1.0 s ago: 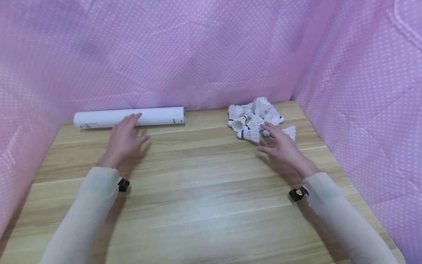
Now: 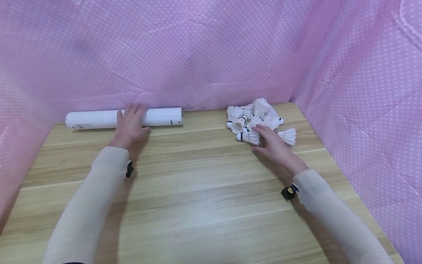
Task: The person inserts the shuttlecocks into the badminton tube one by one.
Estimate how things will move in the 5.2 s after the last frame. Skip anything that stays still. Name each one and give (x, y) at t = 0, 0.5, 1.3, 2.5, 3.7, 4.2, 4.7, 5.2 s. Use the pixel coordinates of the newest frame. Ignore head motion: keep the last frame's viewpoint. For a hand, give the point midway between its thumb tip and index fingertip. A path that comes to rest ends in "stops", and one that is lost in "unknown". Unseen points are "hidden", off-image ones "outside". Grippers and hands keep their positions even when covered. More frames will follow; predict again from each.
white badminton tube: (124, 118) (124, 118) (124, 120) (125, 125) (137, 140) (143, 141) (147, 142) (148, 143)
white feather shuttlecock: (249, 137) (248, 138) (248, 139) (248, 141) (225, 147) (220, 149) stops
left hand: (143, 117) (145, 117) (144, 119) (142, 124) (154, 143) (160, 145) (164, 146) (165, 147)
right hand: (252, 138) (253, 139) (252, 142) (253, 142) (235, 151) (227, 152) (218, 151) (216, 150)

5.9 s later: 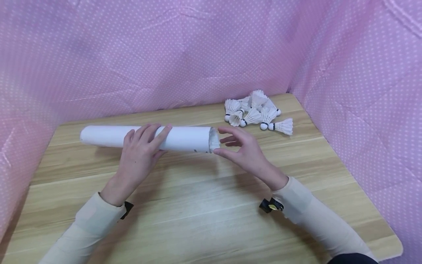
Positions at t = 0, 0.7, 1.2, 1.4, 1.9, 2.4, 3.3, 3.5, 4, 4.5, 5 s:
white badminton tube: (148, 137) (148, 137) (147, 137) (146, 137) (143, 136) (137, 139) (133, 142) stops
left hand: (165, 141) (166, 141) (164, 140) (164, 140) (161, 138) (155, 140) (150, 142) stops
right hand: (215, 141) (213, 140) (209, 141) (207, 142) (212, 142) (247, 135) (284, 124) (287, 124) (287, 126) stops

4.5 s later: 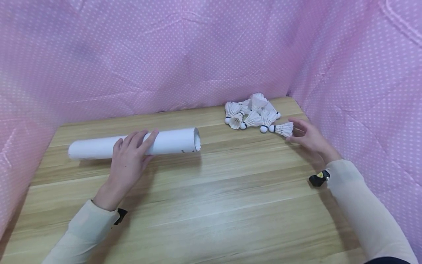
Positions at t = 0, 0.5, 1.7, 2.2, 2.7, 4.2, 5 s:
white feather shuttlecock: (282, 130) (282, 129) (279, 134) (269, 136) (256, 138) (209, 142) (209, 144)
left hand: (151, 146) (152, 146) (149, 146) (150, 146) (150, 145) (159, 146) (161, 147)
right hand: (289, 130) (289, 130) (288, 134) (279, 136) (266, 138) (216, 141) (210, 144)

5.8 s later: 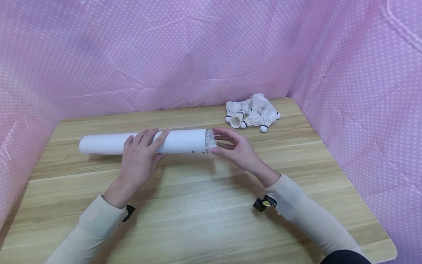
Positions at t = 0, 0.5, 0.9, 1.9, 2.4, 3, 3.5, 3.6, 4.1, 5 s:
white badminton tube: (144, 143) (144, 143) (144, 142) (139, 143) (137, 145) stops
white feather shuttlecock: (210, 141) (210, 140) (210, 140) (204, 142) (202, 141) stops
left hand: (163, 144) (163, 144) (164, 144) (158, 145) (155, 145) stops
right hand: (211, 140) (208, 141) (207, 140) (215, 138) (225, 136) (229, 127) (229, 127) (229, 127) (231, 127) (233, 124)

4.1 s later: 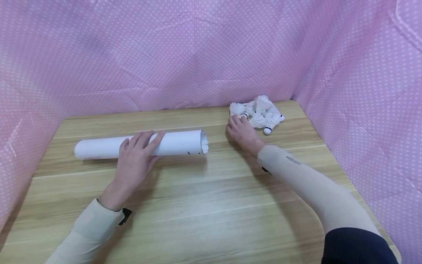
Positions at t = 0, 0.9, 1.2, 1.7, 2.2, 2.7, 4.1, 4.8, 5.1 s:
white feather shuttlecock: (241, 119) (242, 118) (240, 121) (238, 125) (238, 131) (230, 137) (215, 141) stops
right hand: (235, 129) (237, 125) (239, 123) (239, 131) (233, 136) (232, 142) (215, 141) stops

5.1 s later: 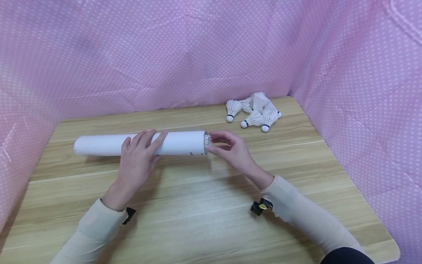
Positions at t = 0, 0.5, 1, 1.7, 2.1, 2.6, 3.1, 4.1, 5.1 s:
white feather shuttlecock: (208, 142) (206, 142) (203, 143) (201, 144) stops
white feather shuttlecock: (268, 120) (268, 120) (268, 120) (268, 120) (268, 120) (268, 121) (267, 122) (253, 139) (254, 140)
right hand: (207, 142) (205, 143) (213, 141) (248, 122) (276, 111) (280, 109) (277, 112) (266, 137) (258, 140)

